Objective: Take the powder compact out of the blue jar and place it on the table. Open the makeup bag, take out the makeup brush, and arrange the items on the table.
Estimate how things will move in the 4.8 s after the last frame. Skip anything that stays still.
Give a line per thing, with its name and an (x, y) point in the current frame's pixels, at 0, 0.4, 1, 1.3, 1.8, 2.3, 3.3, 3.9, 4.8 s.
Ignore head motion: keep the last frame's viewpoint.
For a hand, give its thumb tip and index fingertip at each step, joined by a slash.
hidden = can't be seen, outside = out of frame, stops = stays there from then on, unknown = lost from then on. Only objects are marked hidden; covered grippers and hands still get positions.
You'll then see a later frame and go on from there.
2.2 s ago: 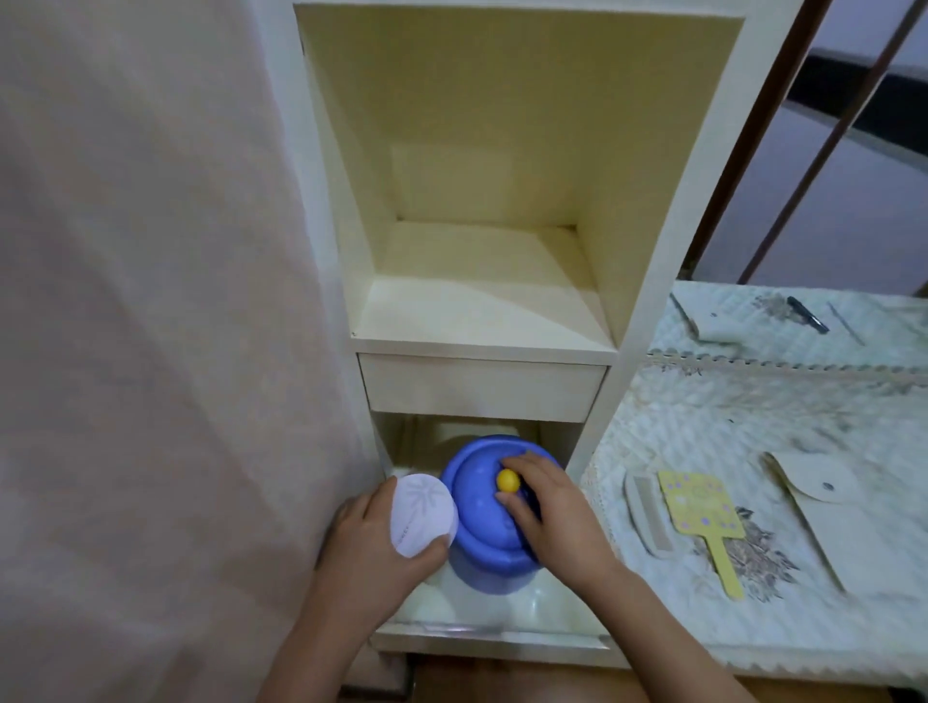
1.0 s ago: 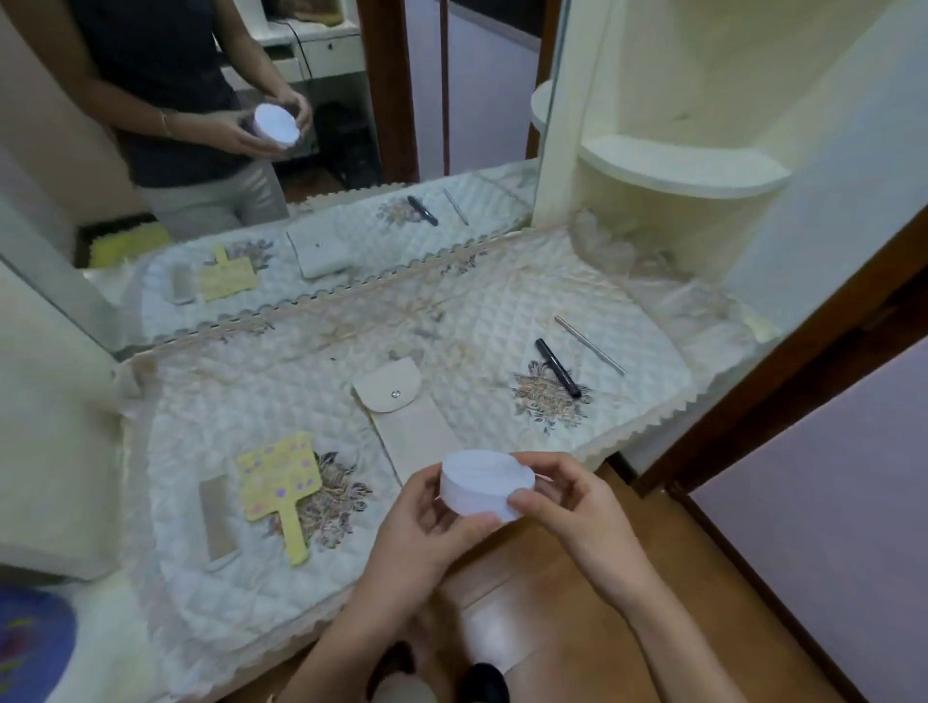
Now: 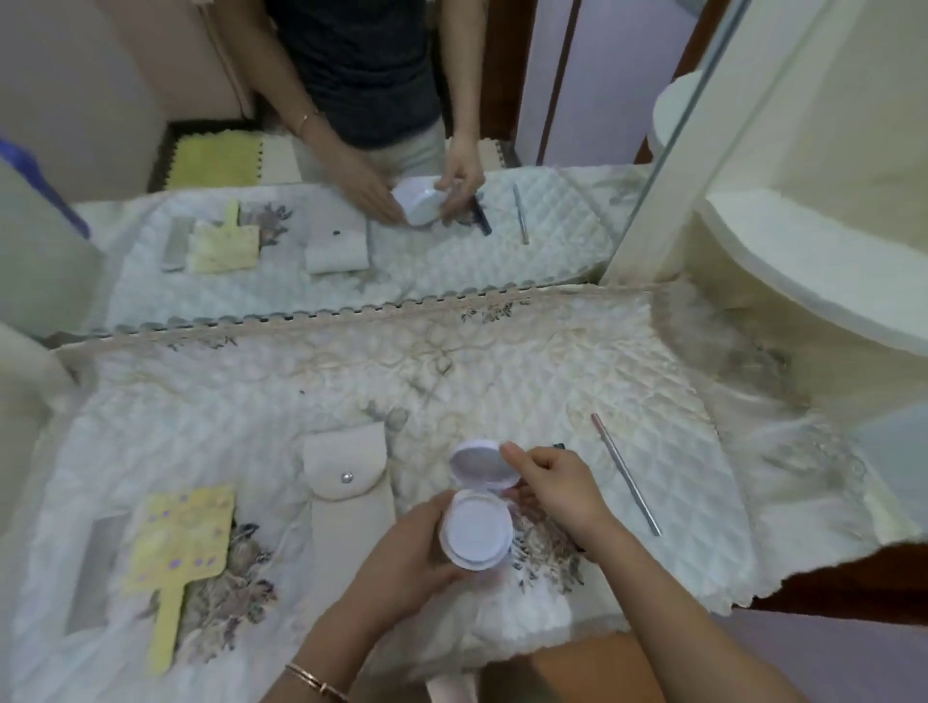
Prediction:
white round powder compact: (477, 519) (481, 510) (484, 478) (483, 478) (485, 471) stops
black makeup pen: (569, 507) (569, 507) (569, 507) (570, 498) (547, 471) (575, 514) (592, 469) stops
thin silver makeup pencil: (626, 474) (626, 474) (626, 474) (626, 474) (626, 474) (626, 474) (632, 470) (679, 444) (693, 476)
left hand: (499, 563)/(487, 504) (511, 554)/(465, 493) (493, 534)/(468, 463) (488, 534)/(462, 466) (497, 489)/(488, 466) (545, 452)/(549, 438) (565, 455)/(557, 441) (640, 398)/(671, 408) (646, 447)/(638, 442)
right hand: (501, 444)/(531, 486) (487, 435)/(493, 460) (486, 401)/(501, 425) (540, 413)/(550, 416) (545, 478)/(543, 475) (564, 514)/(559, 508) (615, 447)/(617, 443) (664, 440)/(650, 440) (674, 440)/(672, 429)

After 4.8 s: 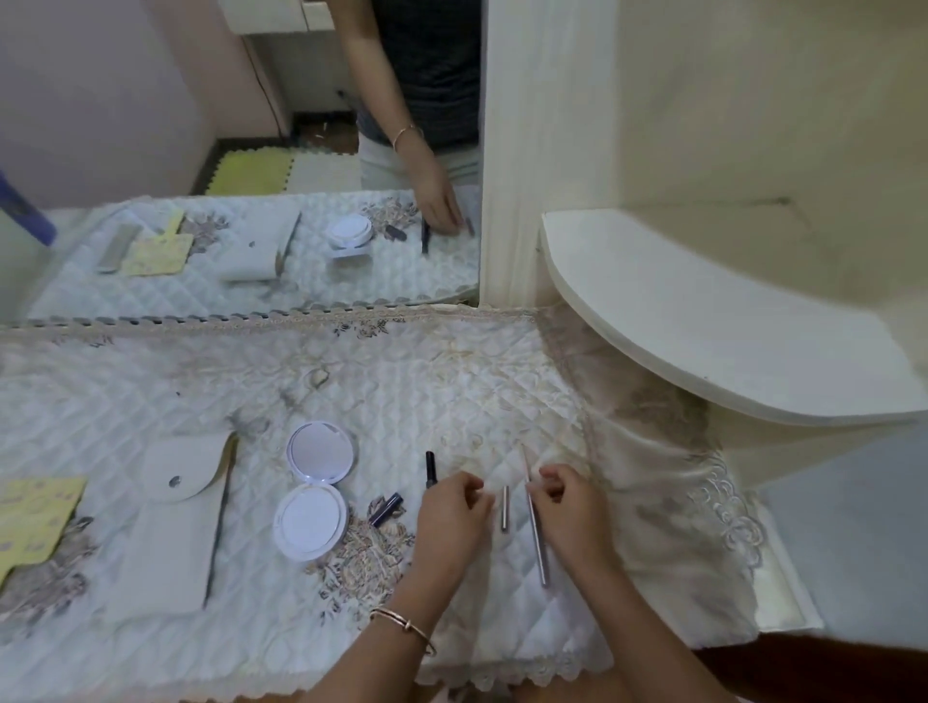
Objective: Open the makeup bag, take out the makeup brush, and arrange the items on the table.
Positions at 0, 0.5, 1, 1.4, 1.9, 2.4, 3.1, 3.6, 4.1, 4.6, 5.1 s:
cream makeup pouch with snap flap: (171, 525) (171, 525) (174, 527) (144, 538) (38, 560) (8, 576) outside outside outside outside outside
thin silver makeup pencil: (536, 525) (505, 525) (470, 526) stops
slim silver makeup brush: hidden hidden hidden hidden hidden hidden outside outside (3, 560) (16, 572) (16, 572)
silver makeup brush with small head: hidden hidden hidden hidden hidden hidden hidden hidden (20, 476) (112, 552) hidden
left hand: (488, 486)/(486, 479) (252, 532)/(253, 512) (164, 541)/(158, 491) (148, 514)/(157, 484) (9, 564)/(66, 512) outside/(31, 538) outside outside outside outside outside
right hand: (532, 482)/(538, 469) (443, 490)/(441, 471) (184, 521)/(179, 479) (170, 489)/(164, 485) (133, 390)/(131, 367) (47, 505)/(31, 493) (94, 422)/(67, 427) outside (96, 407)/(69, 415) (115, 476)/(108, 476) outside

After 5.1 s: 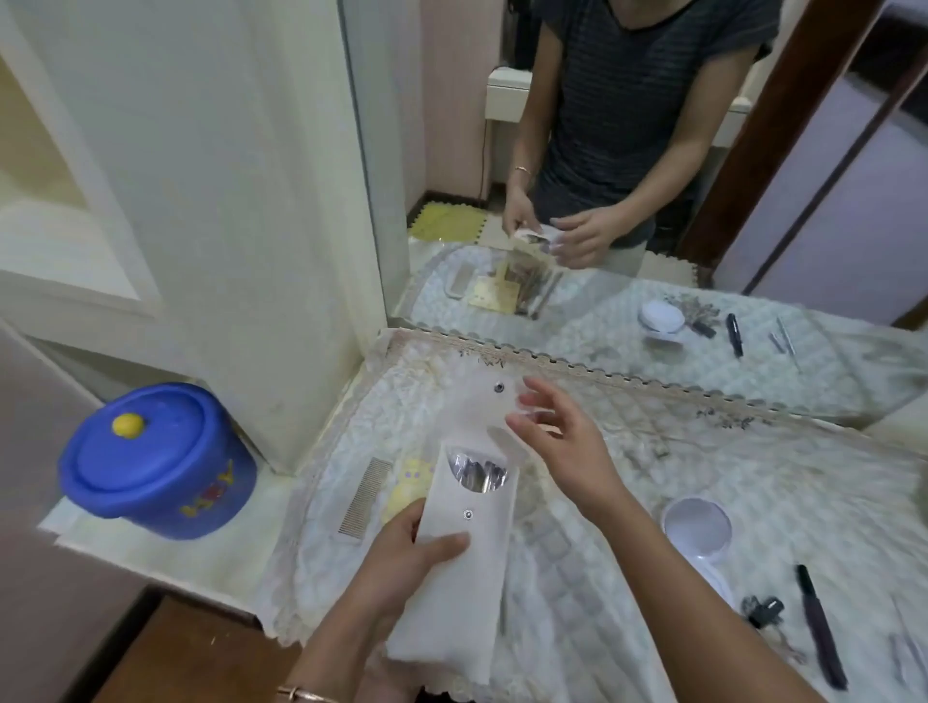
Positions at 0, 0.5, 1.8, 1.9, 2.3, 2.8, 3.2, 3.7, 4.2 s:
white round powder compact: (700, 555) (700, 555) (700, 555) (700, 555) (700, 555) (700, 555) (700, 555) (696, 558) (653, 552)
cream makeup pouch with snap flap: (460, 558) (515, 580) (513, 582) (514, 581) (507, 578) (562, 615) (575, 576) (585, 572) (584, 575)
left hand: (470, 547)/(464, 520) (533, 557)/(530, 530) (528, 535)/(539, 533) (531, 535)/(542, 532) (522, 510)/(534, 527) (556, 555)/(565, 548) (522, 560)/(519, 508) (597, 633)/(575, 512) (591, 632)/(584, 523)
right hand: (506, 415)/(517, 376) (579, 449)/(575, 448) (535, 521)/(522, 522) (539, 514)/(524, 516) (519, 531)/(513, 516) (572, 578)/(607, 535) (573, 535)/(605, 508) (656, 591)/(714, 561) (616, 582)/(672, 543)

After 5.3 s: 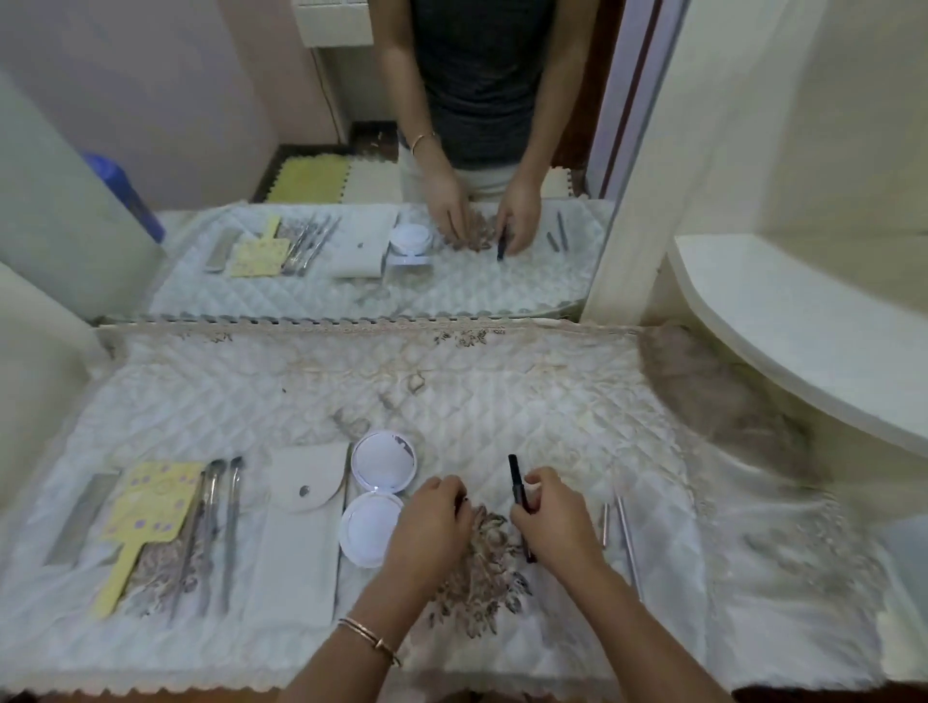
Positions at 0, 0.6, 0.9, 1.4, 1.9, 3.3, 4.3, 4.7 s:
black makeup pen: (522, 507) (444, 536) (439, 538) (447, 532) (447, 532) (447, 532) (448, 538) (441, 538)
short black pen cap: (461, 500) (413, 522) (416, 532) (423, 540) stops
thin silver makeup pencil: (628, 542) (628, 542) (628, 542) (622, 526) (624, 546) (467, 557) (465, 551) (463, 551)
left hand: (466, 492)/(461, 496) (425, 541)/(411, 541) (408, 601)/(414, 543) (557, 531)/(565, 488) (608, 545)/(609, 497) (437, 545)/(441, 502) (395, 573)/(401, 502) (397, 595)/(390, 519)
right hand: (516, 498)/(524, 473) (441, 518)/(452, 496) (447, 523)/(451, 504) (628, 540)/(631, 515) (617, 524)/(623, 508) (458, 542)/(456, 498) (442, 548)/(454, 504) (442, 549)/(443, 504)

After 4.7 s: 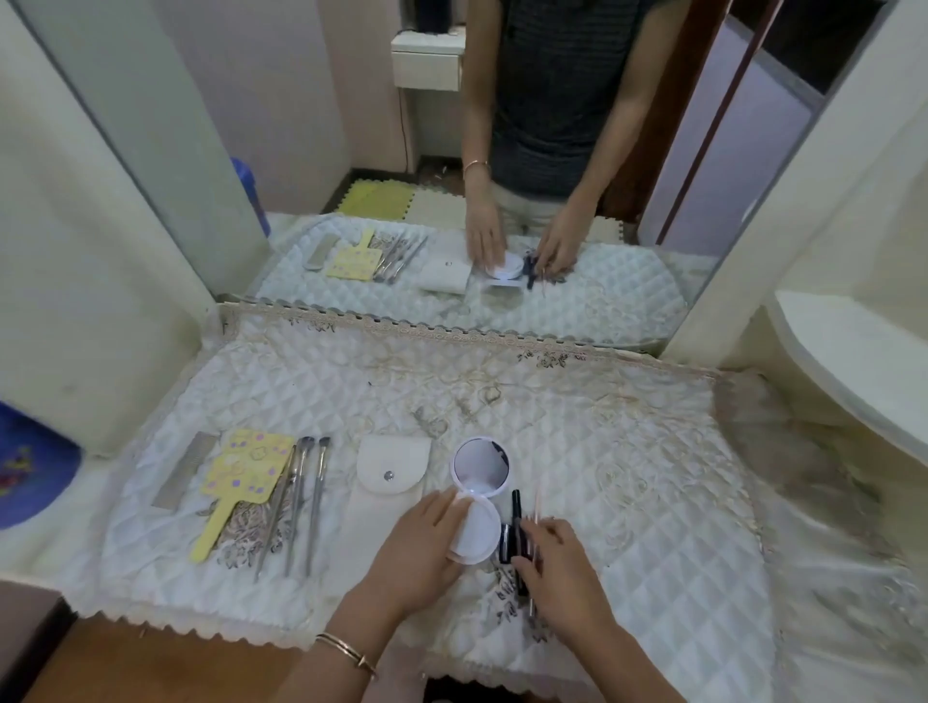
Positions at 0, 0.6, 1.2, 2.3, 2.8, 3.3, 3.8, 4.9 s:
white round powder compact: (478, 502) (456, 491) (468, 494) (465, 501) stops
cream makeup pouch with snap flap: (377, 512) (379, 514) (379, 522) (352, 504) stops
black makeup pen: (518, 541) (494, 534) stops
slim silver makeup brush: (274, 512) (274, 512) (274, 512) hidden (286, 505) (318, 506) (328, 466) (319, 513)
silver makeup brush with wide head: (296, 506) (296, 506) (296, 506) (317, 497) (321, 495) (333, 487) (339, 479) (333, 513)
silver makeup brush with small head: (316, 504) (316, 504) (316, 504) (336, 489) (330, 479) (330, 479) (344, 483) (344, 513)
left hand: (471, 588)/(468, 515) (386, 581)/(387, 490) (370, 556)/(373, 513) (304, 505)/(328, 468) (282, 506)/(302, 476) (316, 504)/(334, 478) (313, 519)/(348, 481) (223, 497)/(251, 448)
right hand: (516, 551)/(518, 510) (410, 530)/(445, 486) (434, 572)/(450, 523) (336, 506)/(343, 501) (313, 499)/(323, 511) (332, 496)/(325, 521) (329, 550)/(340, 536) (338, 507)/(352, 495)

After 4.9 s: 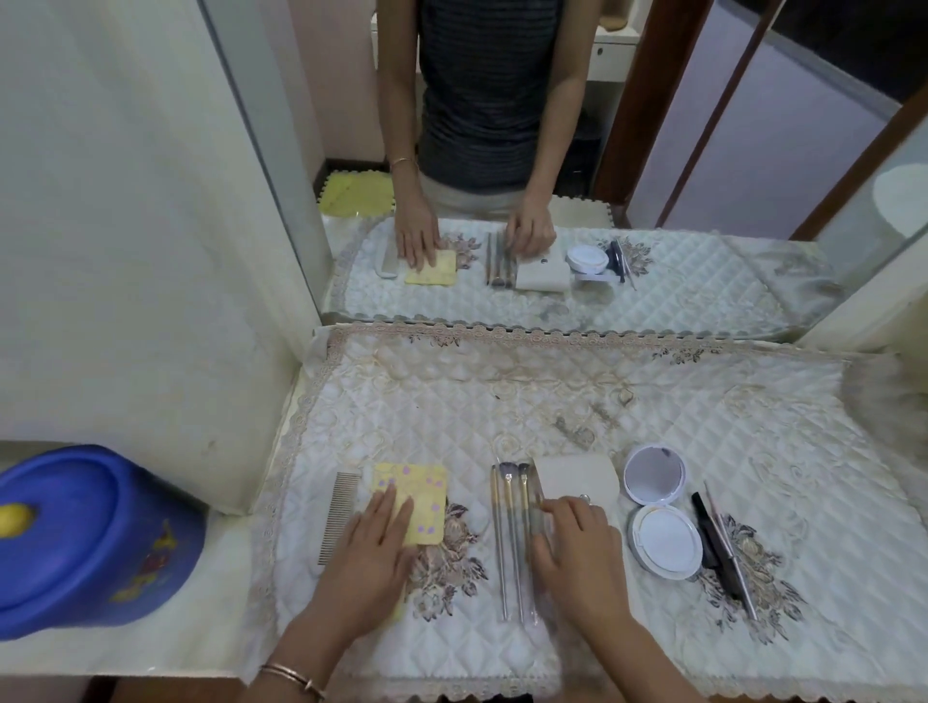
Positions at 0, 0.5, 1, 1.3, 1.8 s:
yellow hand mirror: (409, 513) (453, 521) stops
white comb: (335, 517) (335, 517) (343, 511) (360, 514) (398, 519)
left hand: (422, 545)/(405, 482) (460, 548)/(447, 532) (373, 536)/(337, 486) (366, 558)/(358, 516) (408, 552)/(401, 533)
right hand: (537, 537)/(538, 520) (561, 551)/(555, 527) stops

